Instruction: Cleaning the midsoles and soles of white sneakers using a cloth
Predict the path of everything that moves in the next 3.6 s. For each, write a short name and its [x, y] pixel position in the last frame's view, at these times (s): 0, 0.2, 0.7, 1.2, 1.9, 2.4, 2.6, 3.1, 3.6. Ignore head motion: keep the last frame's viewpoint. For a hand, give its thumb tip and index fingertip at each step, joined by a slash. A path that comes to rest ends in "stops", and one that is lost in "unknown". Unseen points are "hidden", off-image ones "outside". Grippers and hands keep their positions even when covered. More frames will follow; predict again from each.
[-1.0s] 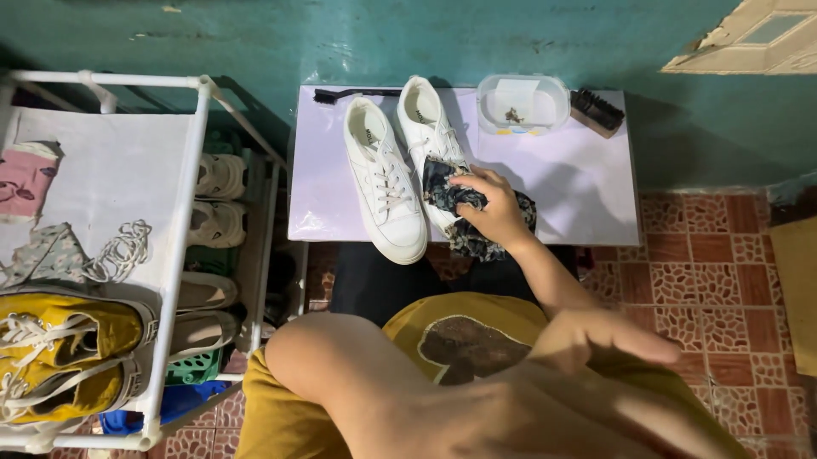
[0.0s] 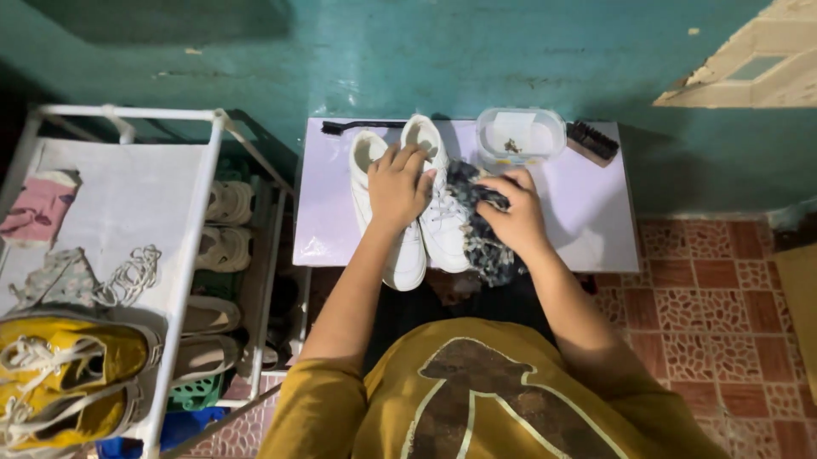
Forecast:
dark floral patterned cloth: [485, 226] [470, 240] [485, 240] [484, 236] [481, 246] [467, 255] [486, 271] [501, 253] [580, 224]
left hand: [436, 171]/[427, 156] [436, 171]/[422, 165] [435, 171]/[419, 165] [432, 169]/[416, 166] [433, 170]/[416, 166] [434, 170]/[417, 166] [434, 168]/[419, 162] [413, 187]/[407, 176] [422, 185]/[411, 190]
right hand: [483, 204]/[480, 181] [454, 229]/[442, 211] [467, 220]/[464, 203] [462, 205]/[463, 190] [462, 236]/[453, 218] [446, 264]/[431, 251] [471, 275]/[453, 268] [472, 241]/[477, 224] [557, 213]/[563, 189]

